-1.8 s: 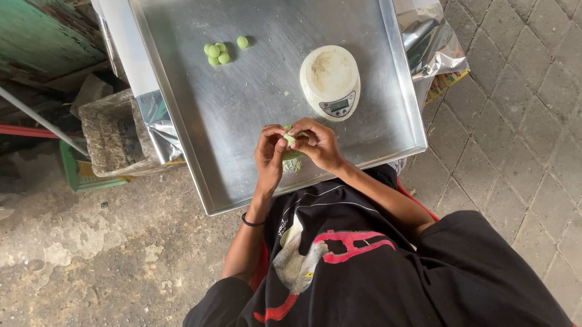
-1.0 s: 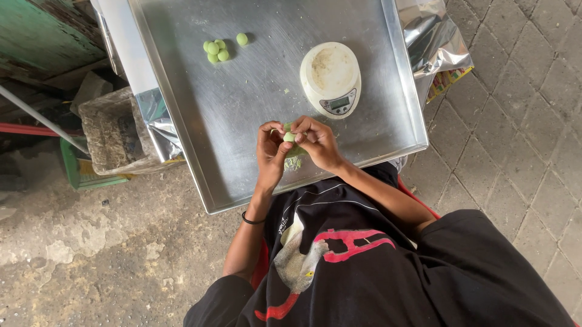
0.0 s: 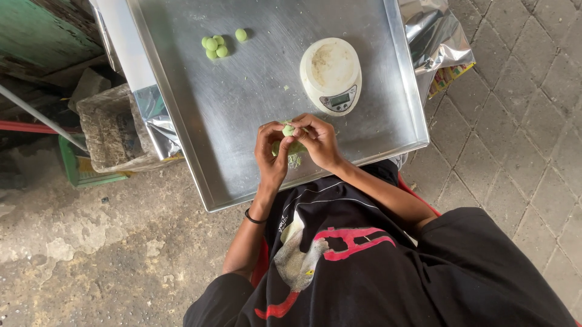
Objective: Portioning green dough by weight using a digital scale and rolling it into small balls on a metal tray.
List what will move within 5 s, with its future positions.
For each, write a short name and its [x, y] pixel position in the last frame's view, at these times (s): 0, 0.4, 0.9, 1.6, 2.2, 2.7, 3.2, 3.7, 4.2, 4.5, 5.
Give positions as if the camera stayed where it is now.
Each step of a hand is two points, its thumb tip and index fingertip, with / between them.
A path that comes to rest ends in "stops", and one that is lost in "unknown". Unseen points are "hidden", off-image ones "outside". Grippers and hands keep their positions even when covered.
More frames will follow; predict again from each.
right hand: [294, 129]/[293, 128] [288, 138]/[293, 128] [293, 128]/[292, 119] [293, 135]/[294, 126] [288, 130]/[286, 119] [288, 137]/[288, 136] [297, 122]/[295, 124] [293, 128]/[295, 129] [293, 130]/[296, 127] [294, 131]/[291, 125] [295, 136]/[300, 135]

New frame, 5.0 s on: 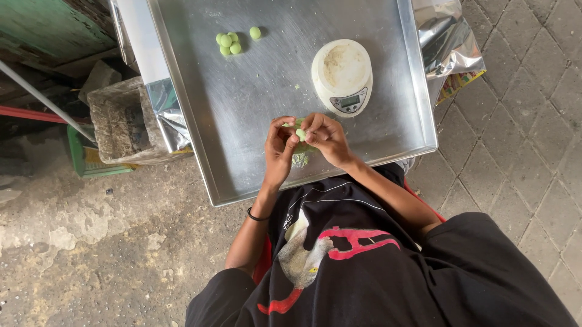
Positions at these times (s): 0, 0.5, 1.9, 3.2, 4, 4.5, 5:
right hand: [304, 134]/[309, 134] [307, 128]/[310, 126] [309, 122]/[302, 118] [305, 122]/[302, 119] [309, 122]/[309, 124] [310, 122]/[305, 121] [299, 132]/[305, 119]

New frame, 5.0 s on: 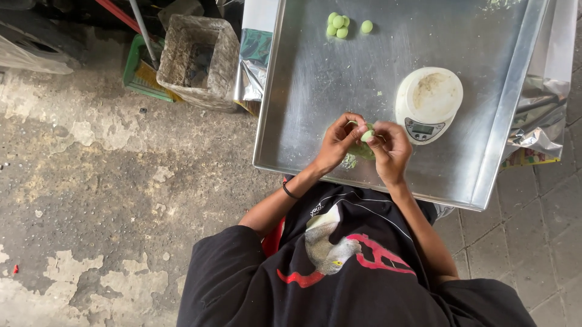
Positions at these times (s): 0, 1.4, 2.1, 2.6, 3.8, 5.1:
left hand: [364, 128]/[366, 121] [367, 132]/[374, 126] stops
right hand: [368, 135]/[379, 126] [379, 130]/[377, 132] [371, 136]/[378, 135] [382, 131]/[377, 137] [375, 134]/[376, 132] [371, 132]/[369, 130]

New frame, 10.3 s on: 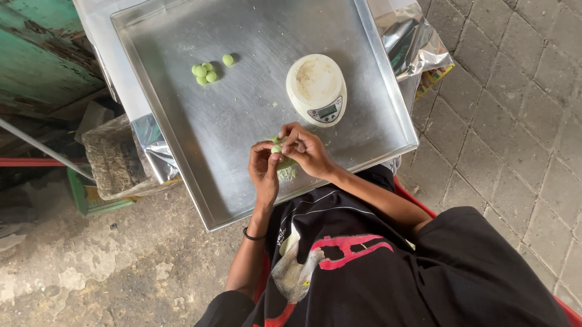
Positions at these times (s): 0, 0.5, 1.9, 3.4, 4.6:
right hand: [282, 147]/[283, 146] [278, 150]/[279, 143] [282, 145]/[281, 139] [284, 142]/[282, 146] [277, 159]/[278, 139]

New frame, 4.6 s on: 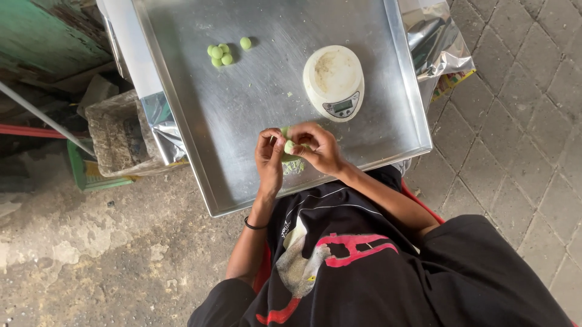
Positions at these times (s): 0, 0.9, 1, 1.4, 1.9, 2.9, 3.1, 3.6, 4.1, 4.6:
left hand: [281, 138]/[280, 137] [288, 143]/[289, 139] [287, 142]/[289, 139] [289, 142]/[287, 138] [251, 129]/[270, 124] [248, 141]/[281, 109] [235, 142]/[264, 98] [231, 146]/[261, 96] [252, 142]/[282, 108] [266, 147]/[306, 117]
right hand: [288, 148]/[291, 128] [292, 142]/[295, 137] [292, 142]/[296, 134] [294, 133]/[292, 132] [279, 164]/[274, 151] [294, 184]/[262, 117] [286, 240]/[244, 184] [287, 212]/[253, 154] [288, 192]/[261, 126] [292, 212]/[258, 136]

